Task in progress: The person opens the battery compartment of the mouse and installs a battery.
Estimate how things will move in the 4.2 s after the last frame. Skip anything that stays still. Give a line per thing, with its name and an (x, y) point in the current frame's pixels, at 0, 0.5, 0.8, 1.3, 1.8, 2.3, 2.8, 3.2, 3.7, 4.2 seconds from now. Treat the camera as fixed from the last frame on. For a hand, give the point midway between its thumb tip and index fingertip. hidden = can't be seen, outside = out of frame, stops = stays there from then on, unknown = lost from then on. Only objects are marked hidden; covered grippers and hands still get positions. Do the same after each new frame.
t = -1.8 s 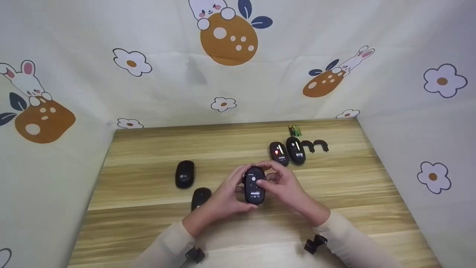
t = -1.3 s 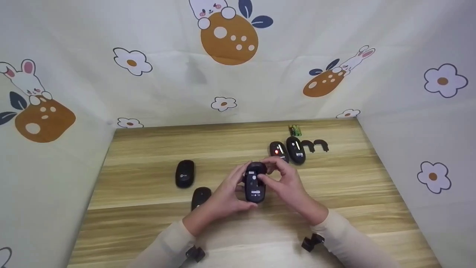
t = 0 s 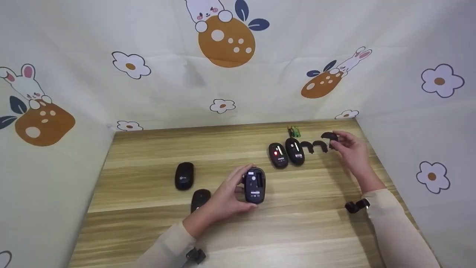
black wireless mouse: (255, 185) (254, 185) (254, 185) (255, 185) (255, 185) (254, 184) (253, 183) (253, 182) (254, 177) (256, 164)
left hand: (252, 188) (252, 187) (252, 187) (252, 187) (253, 187) (252, 186) (251, 185) (252, 185) (251, 179) (255, 167)
right hand: (329, 140) (334, 140) (334, 142) (334, 144) (336, 142) (313, 150) (270, 175) (256, 183) (255, 179) (257, 165)

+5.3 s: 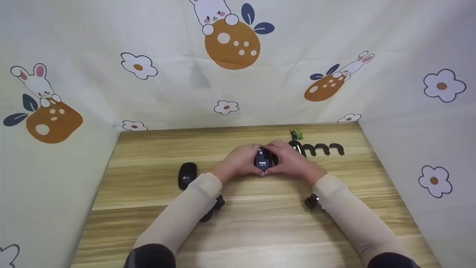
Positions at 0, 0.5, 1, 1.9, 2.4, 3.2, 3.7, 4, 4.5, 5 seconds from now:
black wireless mouse: (206, 213) (206, 213) (206, 213) (206, 213) (206, 213) (206, 213) (203, 202) (206, 199) (221, 196) (240, 194)
left hand: (261, 164) (261, 164) (261, 162) (234, 169) (209, 186) (197, 205) (200, 207) (203, 205) (218, 199) (236, 195)
right hand: (261, 162) (261, 163) (262, 161) (252, 176) (231, 191) (206, 205) (201, 208) (205, 206) (221, 199) (239, 194)

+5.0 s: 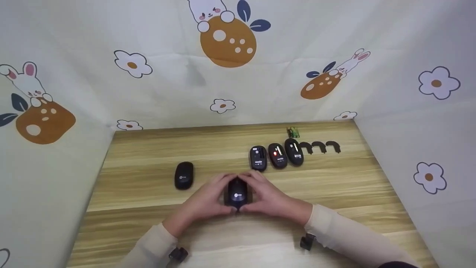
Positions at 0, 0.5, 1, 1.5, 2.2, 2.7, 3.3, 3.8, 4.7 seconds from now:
black wireless mouse: (237, 194) (249, 192) (249, 191) (252, 188) (253, 186) (254, 183) (253, 186) (254, 188) (255, 190)
left hand: (233, 194) (244, 193) (245, 192) (248, 190) (247, 187) (248, 185) (250, 182) (250, 184) (251, 186)
right hand: (236, 193) (248, 193) (249, 194) (252, 191) (254, 187) (253, 184) stops

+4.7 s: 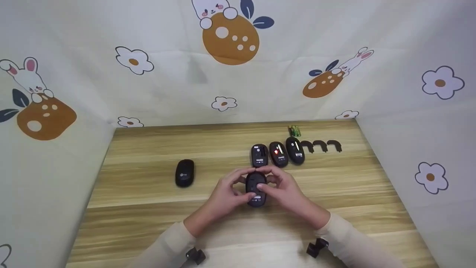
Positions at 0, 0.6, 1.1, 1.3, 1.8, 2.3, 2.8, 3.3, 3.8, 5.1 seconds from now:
black battery cover: (257, 176) (259, 170) (265, 164) (268, 164) (282, 162) (300, 157) (323, 147) (340, 143) (348, 141) (350, 142)
right hand: (253, 181) (256, 175) (263, 168) (266, 167) (280, 165) (299, 160) (322, 151) (337, 146) (346, 144) (348, 145)

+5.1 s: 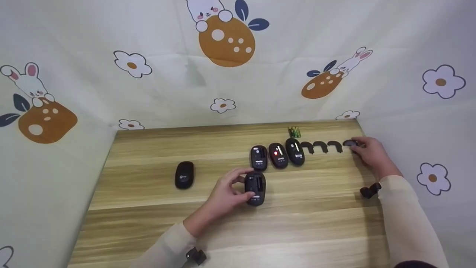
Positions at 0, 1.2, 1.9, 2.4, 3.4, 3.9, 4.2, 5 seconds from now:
green AA battery: (298, 132) (298, 132) (298, 132) (298, 132) (299, 131) (301, 130) (301, 128) (270, 162)
right hand: (349, 145) (346, 146) (326, 134) (304, 132) (296, 134) (298, 134) (298, 132) (267, 166)

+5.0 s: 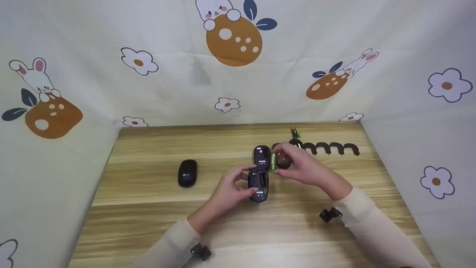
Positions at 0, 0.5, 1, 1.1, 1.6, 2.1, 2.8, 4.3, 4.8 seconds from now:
black wireless mouse: (258, 185) (259, 185) (259, 185) (259, 185) (259, 184) (260, 184) (256, 182) (243, 160) (242, 161)
green AA battery: (274, 162) (264, 176) (264, 178) (264, 178) (264, 179) (264, 179) (260, 176) (247, 156) (247, 156)
left hand: (254, 181) (255, 181) (255, 181) (255, 181) (255, 181) (256, 179) (251, 176) (238, 163) (240, 164)
right hand: (271, 165) (262, 179) (261, 182) (260, 182) (258, 176) (259, 173) (254, 183) (241, 163) (240, 163)

